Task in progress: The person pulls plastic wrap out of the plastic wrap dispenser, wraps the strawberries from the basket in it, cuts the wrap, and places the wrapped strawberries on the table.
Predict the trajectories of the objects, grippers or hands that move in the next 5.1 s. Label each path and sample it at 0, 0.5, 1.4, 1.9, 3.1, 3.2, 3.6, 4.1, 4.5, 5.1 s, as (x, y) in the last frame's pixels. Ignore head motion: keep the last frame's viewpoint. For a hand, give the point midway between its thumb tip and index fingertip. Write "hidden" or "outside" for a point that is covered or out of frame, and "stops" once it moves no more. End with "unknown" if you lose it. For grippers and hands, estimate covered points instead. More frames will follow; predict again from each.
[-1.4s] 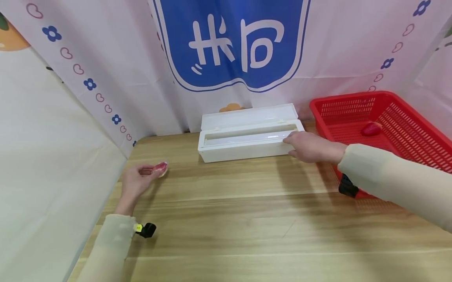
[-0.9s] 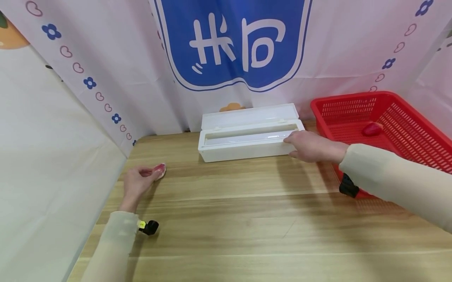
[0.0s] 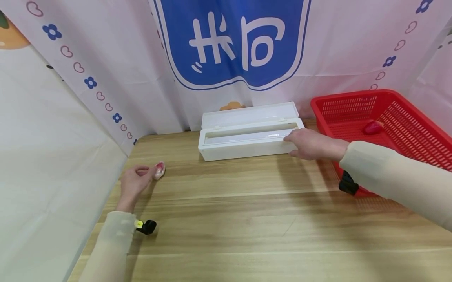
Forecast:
clear plastic wrap sheet: hidden hidden hidden (254, 136) (250, 133) (250, 133) (250, 131) (249, 125) (249, 120) (248, 110)
left hand: (147, 168) (151, 150) (214, 133) (217, 137) (211, 138) (211, 137) (206, 130) (200, 118) (198, 106) (192, 87)
right hand: (280, 150) (280, 149) (282, 132) (279, 135) (280, 130) (280, 128) (281, 125) (283, 114) (286, 102) (290, 80)

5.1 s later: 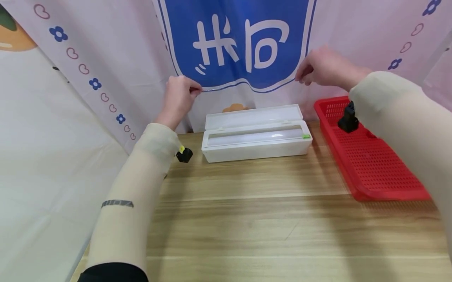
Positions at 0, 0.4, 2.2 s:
clear plastic wrap sheet: (251, 112) (251, 105) (254, 81)
left hand: (195, 89) (191, 78) (167, 26)
right hand: (294, 82) (295, 68) (319, 10)

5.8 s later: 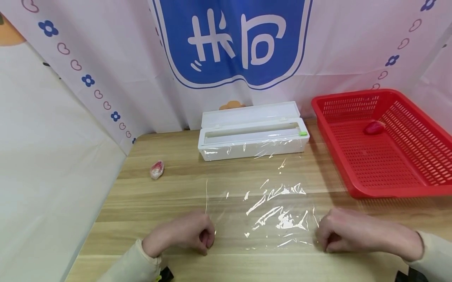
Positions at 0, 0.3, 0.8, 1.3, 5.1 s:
right hand: (320, 250) (317, 253) (322, 254) (331, 211) unknown

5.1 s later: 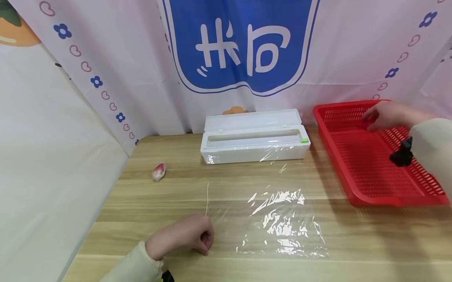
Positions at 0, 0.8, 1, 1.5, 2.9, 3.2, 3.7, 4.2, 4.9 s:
red strawberry: hidden (340, 124) (319, 142) (280, 189) (260, 222) stops
left hand: (200, 252) (200, 252) (200, 252) (200, 252) (199, 251) (199, 251) (199, 255) (200, 249) (208, 237)

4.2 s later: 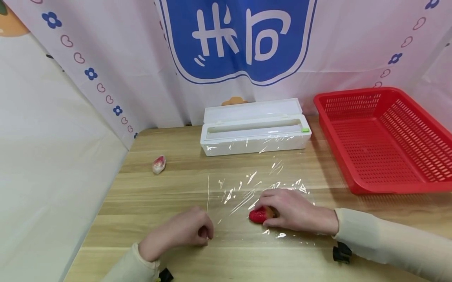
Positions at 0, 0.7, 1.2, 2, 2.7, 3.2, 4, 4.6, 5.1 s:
clear plastic wrap sheet: (260, 192) (260, 190) (260, 186) (258, 182) stops
left hand: (202, 240) (210, 228) (211, 215) (202, 210) (196, 209) (233, 216) (254, 215) stops
right hand: (253, 217) (251, 217) (255, 223) (255, 213) (255, 211) (254, 210) (254, 208) (261, 206) (286, 217)

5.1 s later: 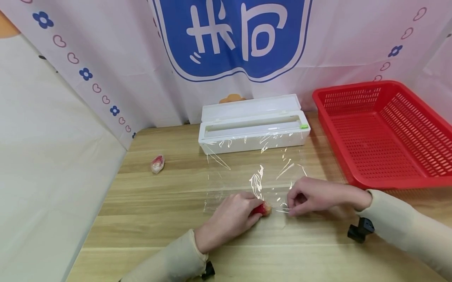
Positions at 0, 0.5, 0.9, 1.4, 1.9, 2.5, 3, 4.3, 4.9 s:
red strawberry: (262, 209) (262, 208) (261, 206) (261, 201) (261, 197) (259, 194) (260, 189) (255, 176) (255, 172)
clear plastic wrap sheet: (256, 178) (255, 177) (255, 174) (254, 170) (255, 168) (254, 166) (254, 163) (254, 157) (253, 154)
left hand: (256, 211) (257, 208) (256, 206) (256, 198) (252, 193) (254, 195) (252, 187) (250, 177) (249, 173)
right hand: (285, 214) (285, 201) (263, 210) (255, 203) (256, 194) (258, 190) (256, 188) (254, 172) (252, 171)

